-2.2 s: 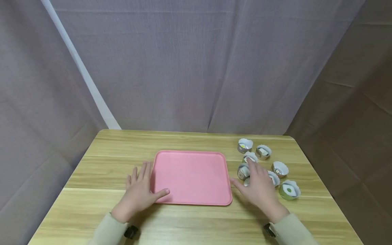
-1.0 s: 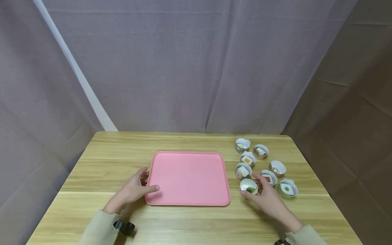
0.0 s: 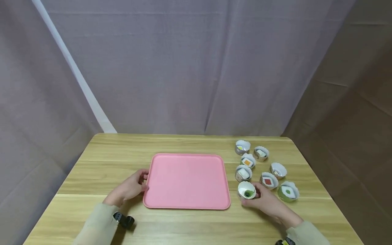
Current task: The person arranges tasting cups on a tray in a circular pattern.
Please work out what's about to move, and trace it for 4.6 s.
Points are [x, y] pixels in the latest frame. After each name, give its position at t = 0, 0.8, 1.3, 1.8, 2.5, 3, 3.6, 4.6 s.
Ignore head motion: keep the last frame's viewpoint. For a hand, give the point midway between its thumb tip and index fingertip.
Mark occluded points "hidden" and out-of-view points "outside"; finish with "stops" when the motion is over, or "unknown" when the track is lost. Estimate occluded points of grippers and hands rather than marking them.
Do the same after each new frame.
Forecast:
white cup with green leaf piece: [247, 191] [246, 192] [236, 184] [213, 169] [199, 166] [197, 163] [192, 158] [191, 158]
right hand: [250, 193] [247, 192] [236, 184] [214, 170] [203, 170] [202, 164] [200, 163] [237, 162]

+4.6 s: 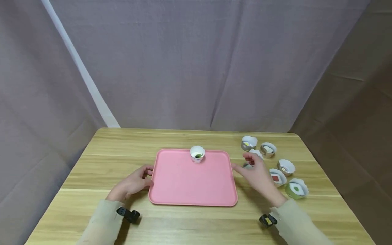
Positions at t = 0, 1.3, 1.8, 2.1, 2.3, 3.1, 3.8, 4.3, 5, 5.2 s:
grey cup with pale square piece: [249, 167] [249, 170] [247, 171] [246, 171] [245, 171] [242, 168] [219, 167] [214, 168] [210, 162] [209, 163]
right hand: [244, 159] [254, 164] [252, 166] [250, 170] [249, 173] [245, 168] [224, 170] [219, 170] [215, 162] [215, 163]

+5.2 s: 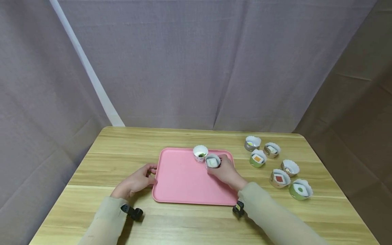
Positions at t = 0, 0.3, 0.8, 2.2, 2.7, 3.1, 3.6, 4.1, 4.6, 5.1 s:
green cup with green-dot piece: [301, 190] [301, 190] [301, 190] [301, 190] [301, 190] [301, 190] [301, 189] [304, 183] [297, 169] [271, 166]
right hand: [218, 163] [217, 163] [216, 162] [294, 168] [305, 174] [308, 178] [303, 186] [307, 182] [298, 169] [273, 164]

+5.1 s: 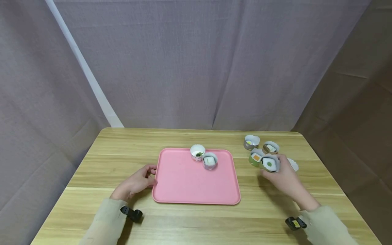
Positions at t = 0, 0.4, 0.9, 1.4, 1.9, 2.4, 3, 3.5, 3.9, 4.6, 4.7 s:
green cup with green-dot piece: [269, 164] [253, 166] [232, 171] [224, 174] [222, 174] [220, 173] stops
right hand: [273, 162] [256, 164] [236, 170] [227, 175] [227, 175] [226, 175] [224, 176] [225, 174] [238, 168] [280, 164] [284, 164]

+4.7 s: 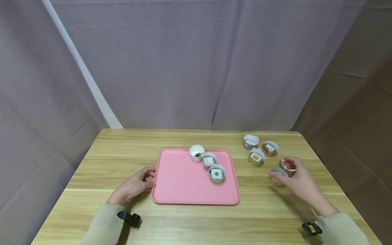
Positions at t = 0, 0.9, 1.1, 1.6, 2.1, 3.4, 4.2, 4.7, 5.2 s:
cup with red square piece: [278, 176] [277, 177] [274, 177] [269, 177] [269, 178] [254, 174] [224, 192] [218, 191] [210, 188]
right hand: [283, 164] [284, 170] [279, 171] [270, 179] [270, 180] [254, 175] [225, 193] [225, 195] [221, 193]

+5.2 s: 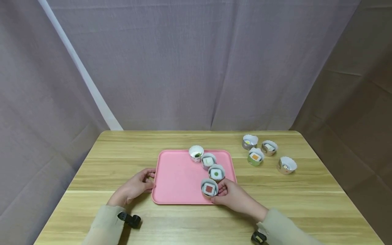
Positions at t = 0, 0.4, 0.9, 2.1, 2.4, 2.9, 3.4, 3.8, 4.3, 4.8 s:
white fluted cup with small round piece: [287, 165] [287, 165] [287, 165] [287, 165] [287, 165] [287, 165] [286, 165] [283, 165] [285, 163] [266, 161]
right hand: [220, 193] [219, 193] [230, 185] [277, 160] [285, 157] [293, 157] [289, 165] [288, 166] [283, 164] [269, 160]

